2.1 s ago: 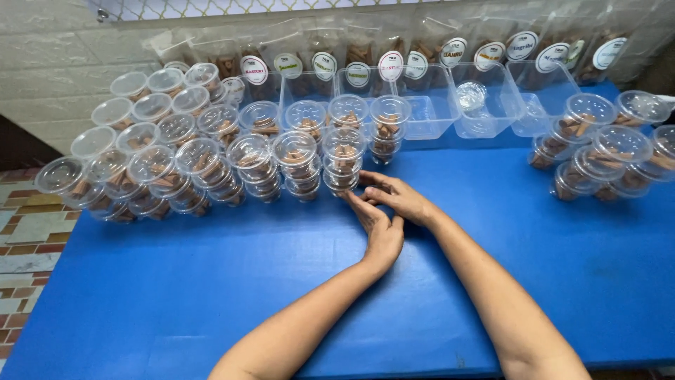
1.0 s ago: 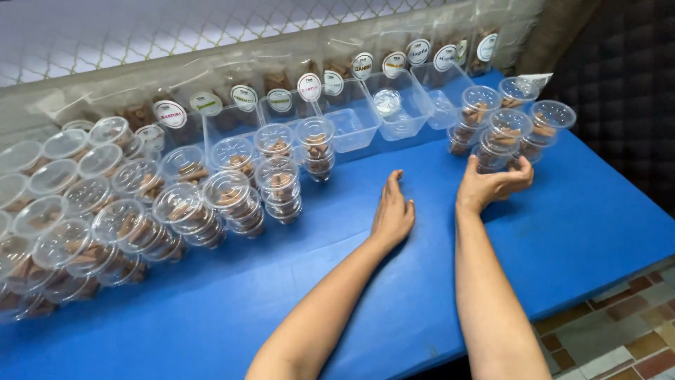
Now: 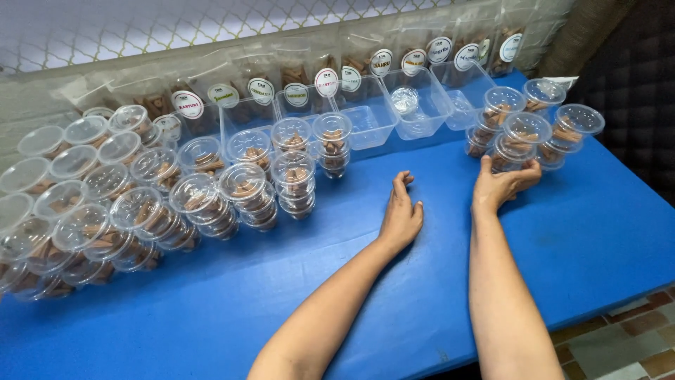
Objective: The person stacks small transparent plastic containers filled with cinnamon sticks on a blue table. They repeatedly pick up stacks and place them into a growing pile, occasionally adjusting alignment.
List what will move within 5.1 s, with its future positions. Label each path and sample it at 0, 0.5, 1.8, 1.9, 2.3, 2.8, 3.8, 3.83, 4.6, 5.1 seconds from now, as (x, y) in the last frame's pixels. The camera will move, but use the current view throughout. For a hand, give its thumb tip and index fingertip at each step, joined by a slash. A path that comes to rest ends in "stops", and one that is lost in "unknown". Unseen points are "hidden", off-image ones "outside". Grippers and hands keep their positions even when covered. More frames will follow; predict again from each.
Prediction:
stack of clear lidded cups of cinnamon: (516, 146) (479, 147) (359, 173) (356, 173) (346, 176) (341, 176) stops
left hand: (419, 205)/(408, 174) (408, 199)/(389, 168) (370, 225)/(334, 192) (373, 226)/(334, 192) (371, 230)/(330, 195) (374, 234)/(334, 200) (375, 236)/(333, 201) stops
right hand: (487, 158)/(531, 159) (454, 159)/(496, 155) (354, 195)/(378, 169) (353, 197)/(375, 169) (350, 201)/(364, 173) (350, 201)/(356, 178) (349, 202)/(350, 180) stops

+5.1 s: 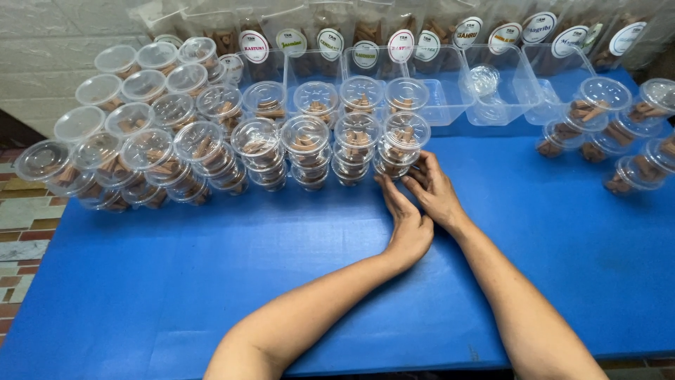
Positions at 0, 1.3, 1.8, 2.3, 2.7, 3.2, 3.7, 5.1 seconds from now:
stack of clear lidded cups of cinnamon: (580, 116) (577, 118) (573, 116) (534, 116) (483, 115) (463, 116) (466, 111) (462, 104)
left hand: (426, 221)/(387, 177) (446, 240)/(435, 195) (445, 240)/(437, 195) (451, 241)/(443, 196) (451, 240)/(444, 195) (452, 216)/(441, 169) (477, 175)/(444, 138) (467, 154)/(439, 119)
right hand: (404, 179)/(409, 151) (533, 138)/(583, 140) (535, 132)/(582, 132) (497, 139)/(538, 129) (452, 141)/(485, 126) (429, 146)/(462, 123) (433, 143)/(457, 120) (468, 126)/(465, 104)

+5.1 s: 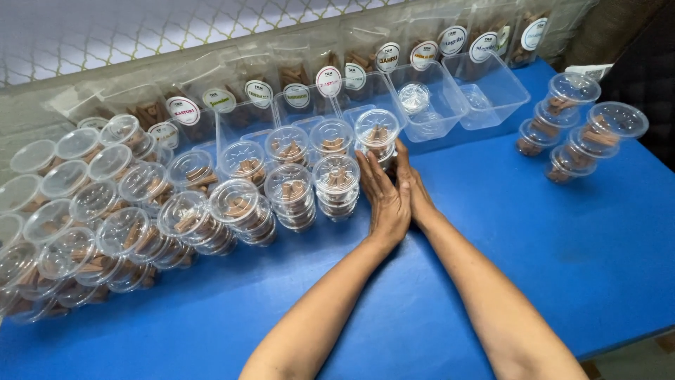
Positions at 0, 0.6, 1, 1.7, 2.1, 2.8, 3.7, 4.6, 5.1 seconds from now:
left hand: (404, 180)/(369, 152) (404, 181)/(368, 153) (406, 182)/(375, 152) (409, 184)/(375, 156) (415, 194)/(378, 165) stops
right hand: (397, 154)/(391, 131) (395, 153)/(382, 145) (396, 157)/(388, 141) (387, 168)/(392, 147) (385, 173)/(401, 142) (383, 177)/(401, 140) stops

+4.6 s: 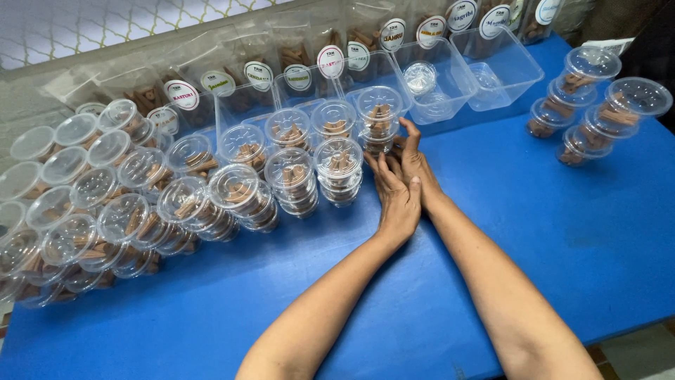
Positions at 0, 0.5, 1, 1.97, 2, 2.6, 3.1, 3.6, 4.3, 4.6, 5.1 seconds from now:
stack of clear lidded cups of cinnamon: (610, 121) (610, 121) (610, 121) (610, 121) (610, 121) (610, 121) (610, 121) (610, 121) (605, 124) (592, 131) (551, 127)
left hand: (415, 179)/(381, 150) (417, 180)/(382, 151) (418, 179)/(382, 150) (418, 179)/(382, 150) (418, 179)/(382, 150) (417, 177)/(382, 151) (426, 186)/(392, 154) (442, 208)/(436, 179) (438, 215)/(441, 190) stops
right hand: (389, 160)/(403, 119) (389, 161)/(401, 119) (386, 160)/(399, 117) (386, 162)/(395, 133) (386, 162)/(395, 133) (396, 150)/(394, 129) (414, 149)/(414, 128) (541, 140)/(583, 122) (559, 140)/(625, 140) (544, 146)/(616, 145) (512, 147)/(572, 141)

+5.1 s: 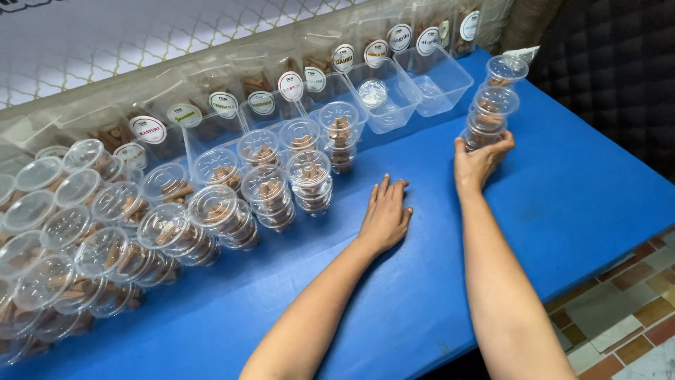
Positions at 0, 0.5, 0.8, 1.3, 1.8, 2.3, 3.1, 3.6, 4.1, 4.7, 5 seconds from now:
stack of clear lidded cups of cinnamon: (487, 120) (462, 111) (458, 107) (452, 104) stops
stack of clear lidded cups of cinnamon: (501, 79) (501, 79) (501, 79) (501, 79) (501, 79) (501, 79) (496, 92) (490, 90) (483, 87) stops
right hand: (460, 141)/(506, 130) (446, 140)/(484, 124) (443, 138)/(480, 124) (439, 137)/(473, 121) (466, 142)/(487, 128) (480, 134)/(515, 112) (470, 120)/(512, 100) (469, 118)/(496, 104) (464, 132)/(502, 100) (437, 136)/(506, 98) (439, 133)/(505, 99)

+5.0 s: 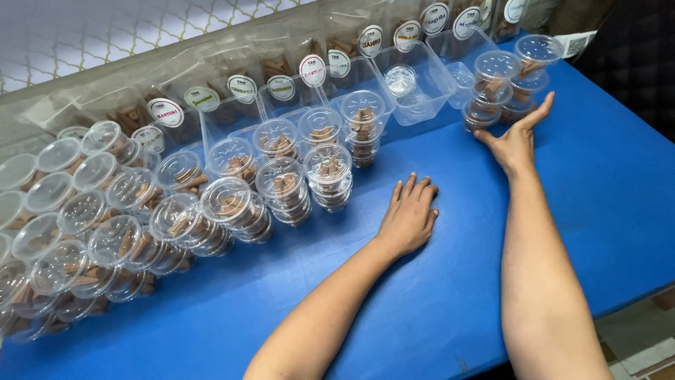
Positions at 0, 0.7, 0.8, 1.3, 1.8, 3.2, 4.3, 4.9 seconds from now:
stack of clear lidded cups of cinnamon: (329, 178) (329, 178) (329, 178) (329, 178) (331, 177) (412, 140) (406, 123) (404, 122)
left hand: (434, 210)/(436, 192) (434, 211)/(437, 192) (428, 213)/(437, 197) (388, 239)/(357, 213) (364, 221)/(315, 203) (392, 239)/(385, 202) (397, 245)/(396, 214) (393, 242)/(392, 211)
right hand: (472, 128)/(554, 92) (501, 137)/(545, 98) (510, 140)/(547, 110) (413, 156)/(410, 147) (350, 203)/(351, 168) (400, 175)/(408, 137) (401, 149)/(414, 126) (403, 141)/(411, 126)

